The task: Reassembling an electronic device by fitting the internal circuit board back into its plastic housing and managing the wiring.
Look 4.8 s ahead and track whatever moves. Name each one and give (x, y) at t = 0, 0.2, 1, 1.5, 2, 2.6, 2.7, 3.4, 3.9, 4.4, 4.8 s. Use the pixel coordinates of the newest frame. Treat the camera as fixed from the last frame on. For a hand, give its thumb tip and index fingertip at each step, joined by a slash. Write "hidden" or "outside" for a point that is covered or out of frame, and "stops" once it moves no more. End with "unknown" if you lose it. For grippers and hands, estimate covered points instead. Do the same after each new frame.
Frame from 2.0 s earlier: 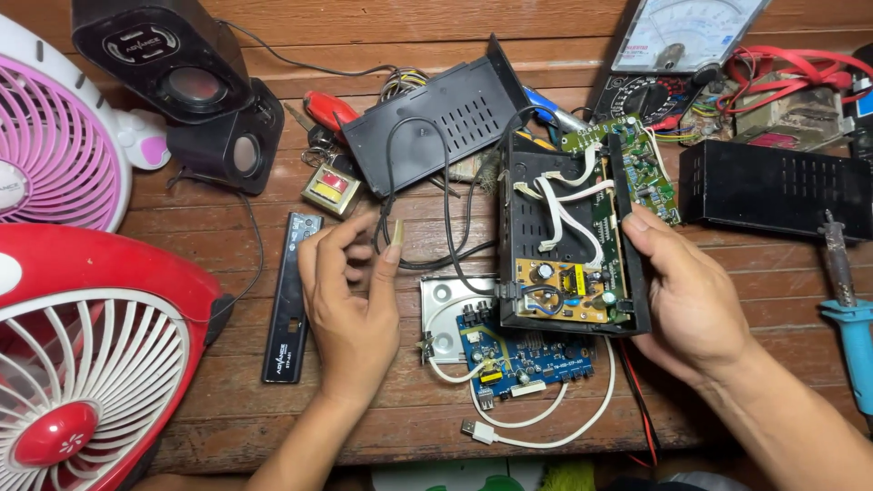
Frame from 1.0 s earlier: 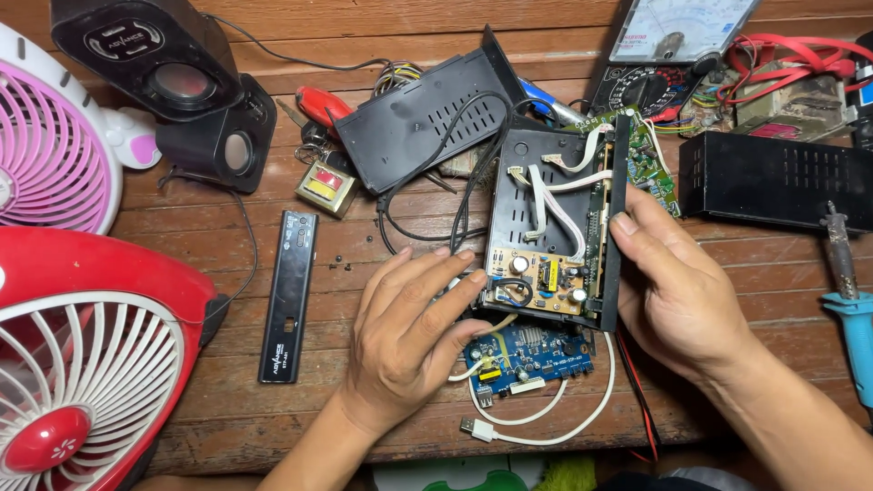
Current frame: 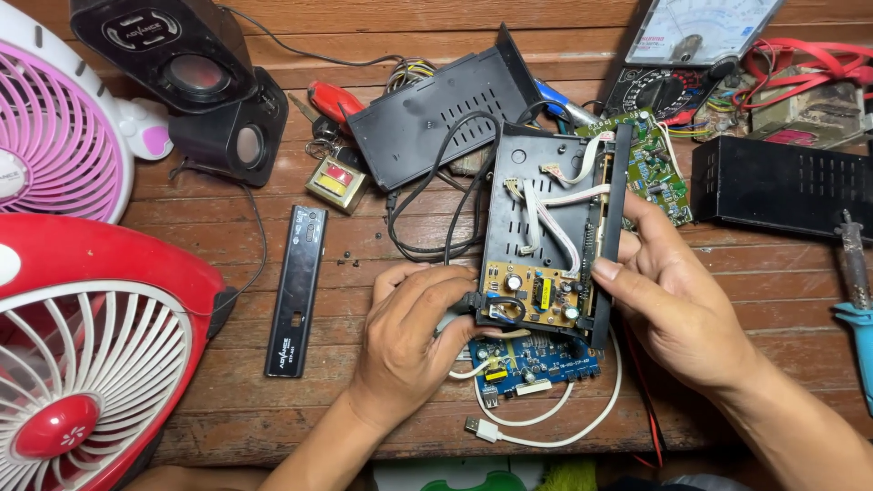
left hand: (468, 308)/(470, 290) (471, 309)/(472, 291) (494, 317)/(471, 282) (483, 310)/(468, 279) (459, 303)/(467, 287) stops
right hand: (601, 268)/(586, 190) (589, 270)/(580, 204) (596, 283)/(599, 179) (596, 299)/(610, 172) (590, 301)/(596, 185) (584, 304)/(594, 198) (586, 305)/(593, 200) (583, 305)/(593, 200) (582, 305)/(584, 207) stops

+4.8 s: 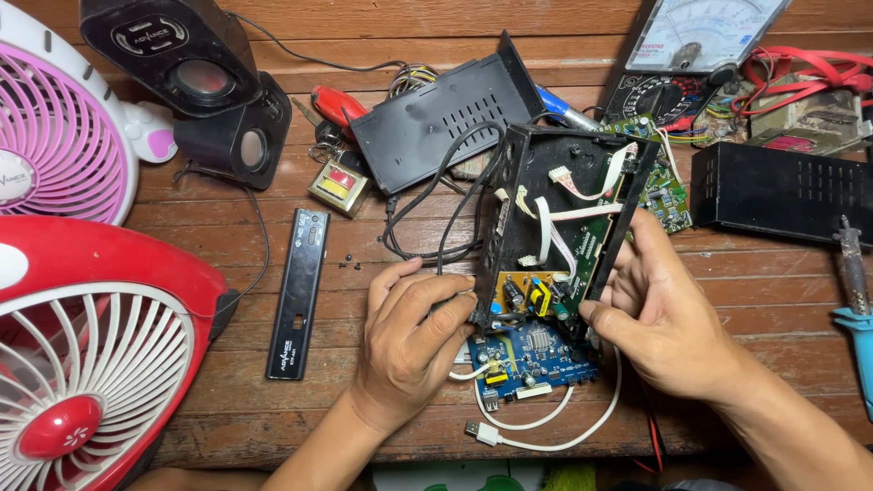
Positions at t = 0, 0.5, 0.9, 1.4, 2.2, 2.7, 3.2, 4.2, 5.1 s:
open black plastic housing with power board and ribbon cables: (563, 229) (550, 231) (548, 232) (548, 231) (540, 210) (489, 172) (524, 196) (572, 208) (535, 216)
left hand: (464, 307)/(471, 304) (455, 305)/(465, 292) (454, 306)/(464, 290) (454, 306)/(463, 287) (452, 297)/(456, 279) (423, 274)/(420, 258) (438, 283)/(438, 267) (475, 305)/(446, 233) (493, 316)/(415, 203)
right hand: (584, 309)/(584, 217) (581, 312)/(594, 198) (579, 312)/(596, 196) (586, 310)/(607, 194) (589, 293)/(606, 177) (576, 280)/(568, 237) (575, 279)/(587, 204) (585, 264)/(593, 221) (599, 253)/(590, 236)

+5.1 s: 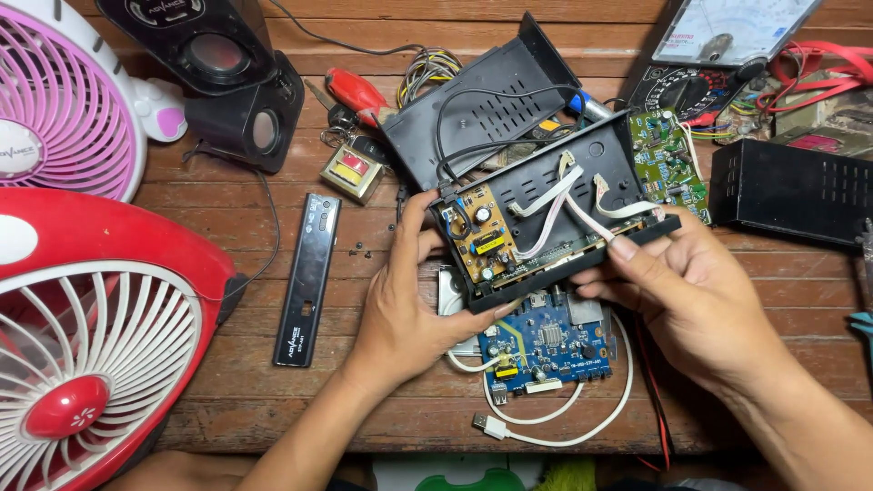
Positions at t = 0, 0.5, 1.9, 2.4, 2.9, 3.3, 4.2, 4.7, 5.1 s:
left hand: (506, 310)/(430, 192) (502, 313)/(426, 183) (497, 302)/(427, 181) (500, 304)/(427, 180) (491, 297)/(419, 174) stops
right hand: (617, 248)/(607, 231) (620, 256)/(630, 209) (604, 268)/(645, 210) (599, 274)/(644, 208) (595, 277)/(642, 207) (594, 276)/(642, 209) (593, 275)/(645, 212) stops

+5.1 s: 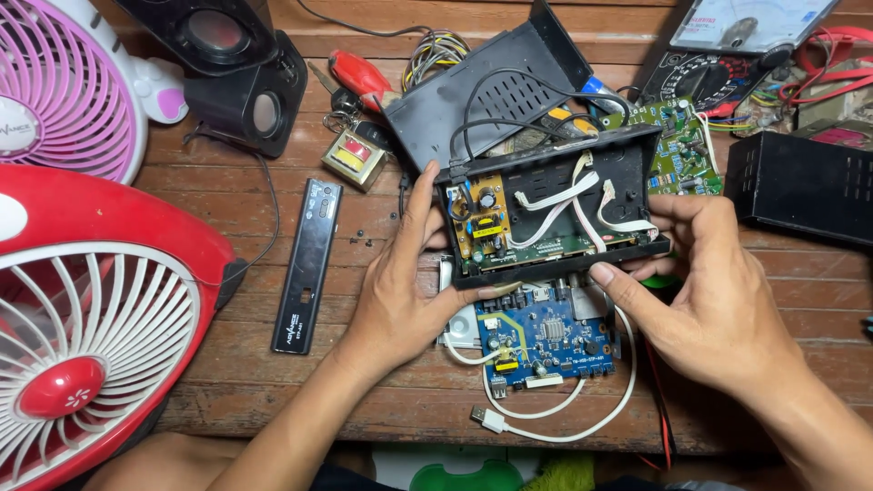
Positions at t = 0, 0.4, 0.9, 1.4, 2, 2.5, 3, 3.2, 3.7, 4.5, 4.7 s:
open black plastic housing with power board and ribbon cables: (552, 207) (551, 209) (551, 208) (546, 206) (518, 184) (500, 165) (496, 168) (498, 173) (523, 197) (537, 216) (536, 219)
blue circuit board: (544, 337) (544, 337) (544, 337) (544, 337) (544, 337) (544, 341) (546, 340) (607, 290) (641, 235) (620, 229) (619, 228)
silver metal base plate: (468, 322) (468, 322) (468, 322) (468, 322) (468, 322) (468, 322) (472, 297) (525, 326) stops
left hand: (498, 290)/(427, 165) (497, 291)/(427, 166) (498, 291)/(427, 164) (489, 291)/(421, 160) (444, 242)/(401, 161) (430, 233)/(382, 158) (432, 233)/(381, 157) (437, 235)/(388, 158) (458, 250)/(421, 164) (478, 268)/(453, 184) (476, 270)/(454, 186)
right hand: (604, 279)/(661, 209) (603, 279)/(660, 209) (603, 276)/(658, 203) (602, 276)/(650, 210) (602, 291)/(665, 214) (571, 394)/(541, 279) (558, 389)/(545, 282) (618, 338)/(633, 225) (627, 294)/(665, 168) (597, 290)/(644, 161) (593, 289)/(639, 163)

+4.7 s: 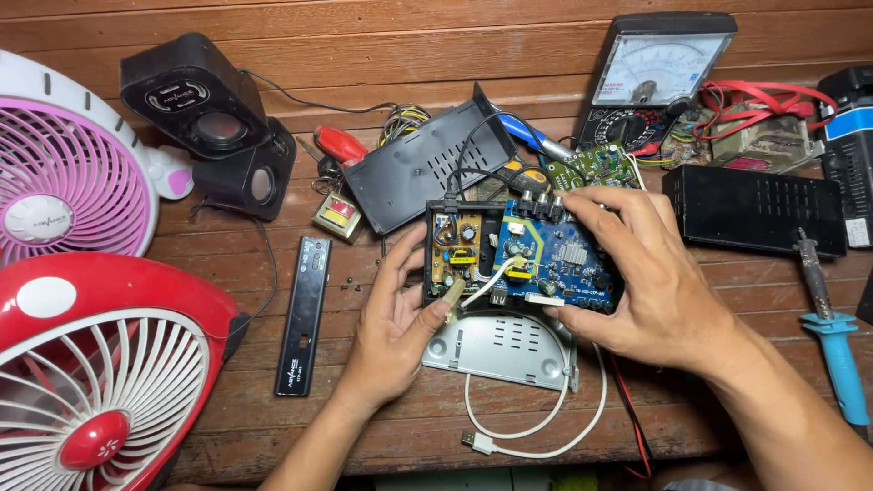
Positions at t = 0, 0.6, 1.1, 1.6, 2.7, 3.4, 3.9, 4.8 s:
open black plastic housing with power board and ribbon cables: (495, 252) (491, 249) (492, 249) (490, 250) (498, 239) (478, 233) stops
blue circuit board: (559, 255) (554, 256) (556, 256) (555, 258) (586, 282) (576, 326) (572, 322) (566, 323)
left hand: (448, 301)/(423, 230) (448, 302)/(421, 231) (448, 302)/(423, 229) (447, 305)/(422, 232) (431, 287)/(409, 228) (418, 278)/(391, 225) stops
right hand: (550, 308)/(569, 201) (552, 309)/(567, 200) (552, 312)/(568, 201) (555, 311)/(569, 202) (587, 347)/(593, 212) (619, 285)/(525, 316) (614, 279)/(524, 315) (606, 286)/(522, 318)

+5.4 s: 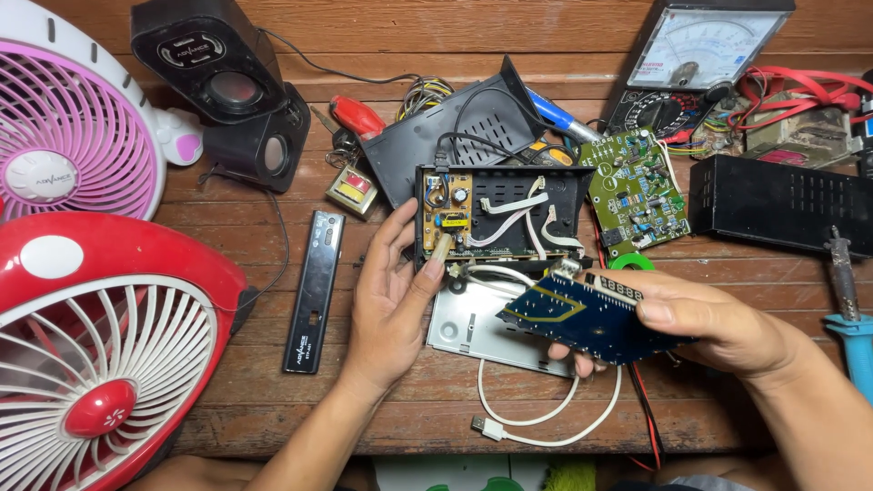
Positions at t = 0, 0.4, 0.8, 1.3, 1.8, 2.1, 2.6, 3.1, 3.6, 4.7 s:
blue circuit board: (595, 318) (583, 326) (582, 342) (561, 315) (573, 292) (602, 249) (587, 337) (555, 330) stops
right hand: (647, 317)/(552, 317) (616, 369)/(554, 286) (606, 411)/(563, 281) (572, 342)/(578, 256) (574, 347)/(584, 224) (603, 316)/(641, 186) (600, 387)/(571, 269) (572, 380)/(536, 282) (571, 384)/(553, 281) (582, 274)/(584, 236)

